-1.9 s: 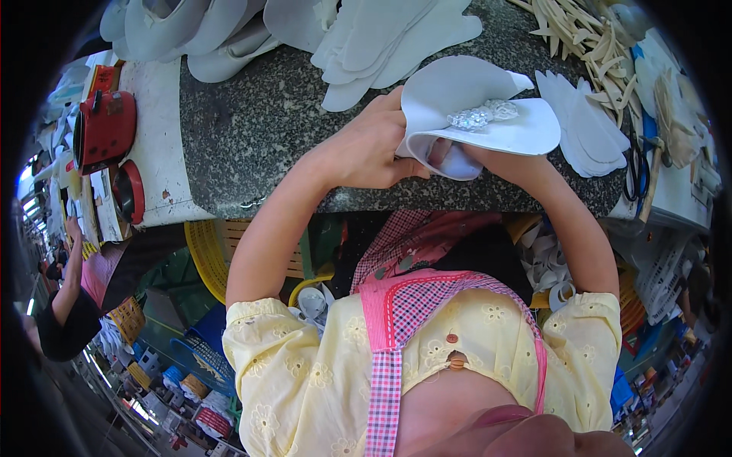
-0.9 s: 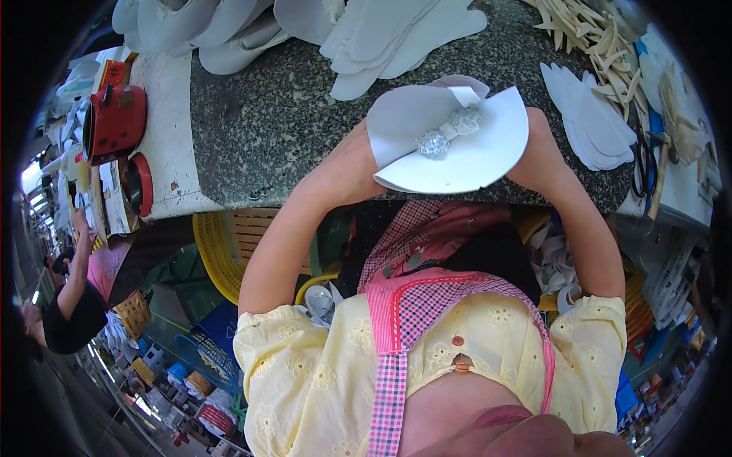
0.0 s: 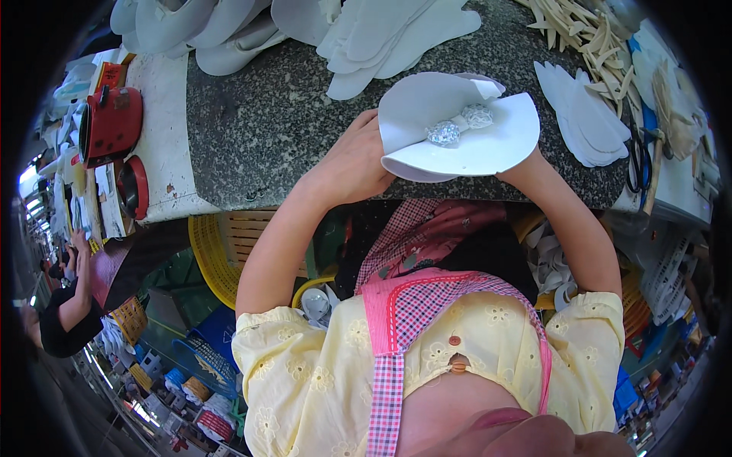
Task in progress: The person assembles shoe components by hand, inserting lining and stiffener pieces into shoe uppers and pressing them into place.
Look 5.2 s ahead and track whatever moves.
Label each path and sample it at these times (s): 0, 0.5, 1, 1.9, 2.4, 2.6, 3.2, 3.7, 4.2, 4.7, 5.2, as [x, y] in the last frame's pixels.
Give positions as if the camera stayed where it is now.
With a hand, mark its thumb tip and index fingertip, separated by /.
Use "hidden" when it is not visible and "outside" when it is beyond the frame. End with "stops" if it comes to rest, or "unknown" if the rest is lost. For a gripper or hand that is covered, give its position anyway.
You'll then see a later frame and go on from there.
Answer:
white shoe upper with rhinestone bow: [457, 127] [478, 124] [481, 105] [483, 164] [498, 204] [499, 205] [501, 159] [512, 118] [536, 133] [498, 123] [495, 115]
left hand: [392, 165]/[423, 136] [411, 164]/[433, 140] [421, 169]/[438, 141] [410, 181]/[442, 148] [424, 197]/[432, 188] [425, 195]/[433, 186] [422, 163]/[427, 151] [501, 50]/[474, 12] [507, 176]/[492, 140] [489, 161]/[475, 123] [465, 160]/[463, 138]
right hand: [456, 131]/[452, 116] [469, 139]/[459, 114] [460, 113]/[460, 102] [458, 189]/[451, 141] [482, 202]/[456, 168] [482, 200]/[455, 170] [465, 182]/[450, 147] [558, 130]/[523, 85] [555, 154]/[562, 114] [522, 117]/[509, 84] [510, 131]/[508, 92]

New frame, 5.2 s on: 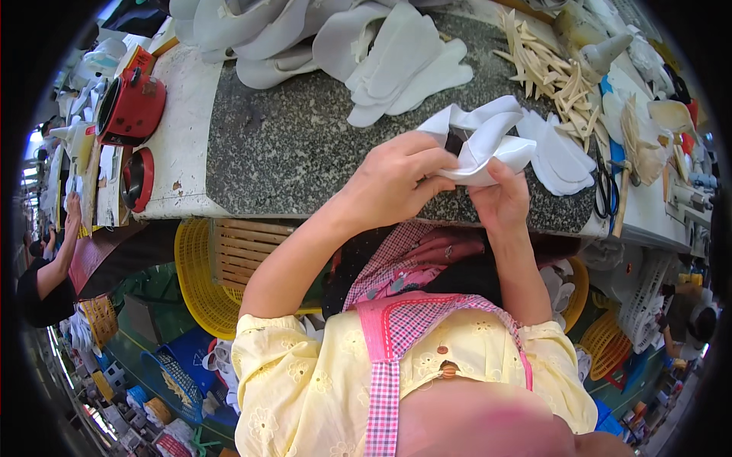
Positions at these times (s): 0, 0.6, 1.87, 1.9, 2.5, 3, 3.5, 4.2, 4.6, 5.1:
white shoe upper with rhinestone bow: [480, 146] [493, 160] [466, 152] [468, 152] [460, 171] [466, 166] [464, 165] [460, 161] [473, 178] [467, 155]
left hand: [455, 180]/[455, 162] [452, 195]/[452, 182] [461, 194]/[462, 172] [460, 194]/[461, 171] [446, 214]/[455, 190] [449, 207]/[460, 183] [447, 180]/[444, 168] [454, 205]/[460, 181] [454, 206]/[459, 185] [474, 201]/[468, 176]
right hand: [491, 160]/[491, 130] [465, 193]/[484, 164] [484, 180]/[492, 148] [484, 180]/[494, 148] [501, 171]/[497, 148] [510, 186]/[482, 153] [479, 189]/[483, 156] [480, 178]/[486, 152] [490, 185]/[491, 155] [496, 174]/[494, 149]

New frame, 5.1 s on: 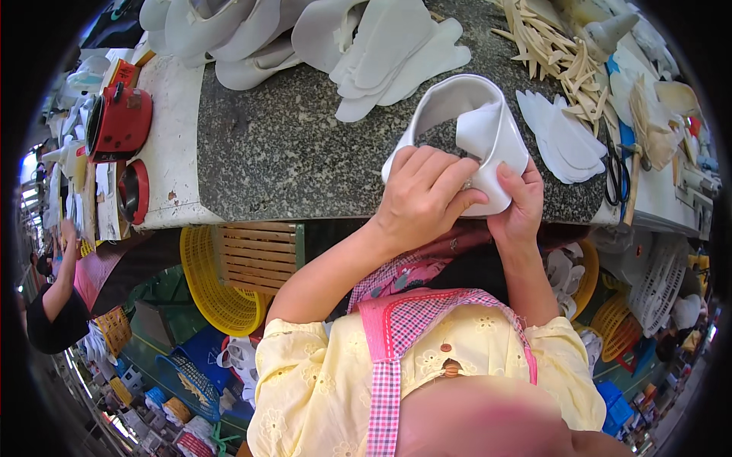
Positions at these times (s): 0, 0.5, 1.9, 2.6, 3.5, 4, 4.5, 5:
white shoe upper with rhinestone bow: [469, 146] [474, 160] [470, 159] [477, 140] [453, 165] [467, 167] [461, 156] [458, 153]
left hand: [479, 196]/[471, 170] [460, 207]/[463, 194] [497, 138]/[495, 150] [480, 174]/[475, 147] [422, 218]/[433, 203] [434, 221]/[451, 193] [432, 203]/[445, 179] [423, 199]/[441, 177]
right hand: [502, 166]/[499, 137] [519, 172]/[496, 138] [515, 160]/[499, 131] [525, 172]/[509, 130] [484, 223]/[474, 197] [487, 229]/[476, 199] [483, 222]/[475, 188] [485, 220]/[476, 187]

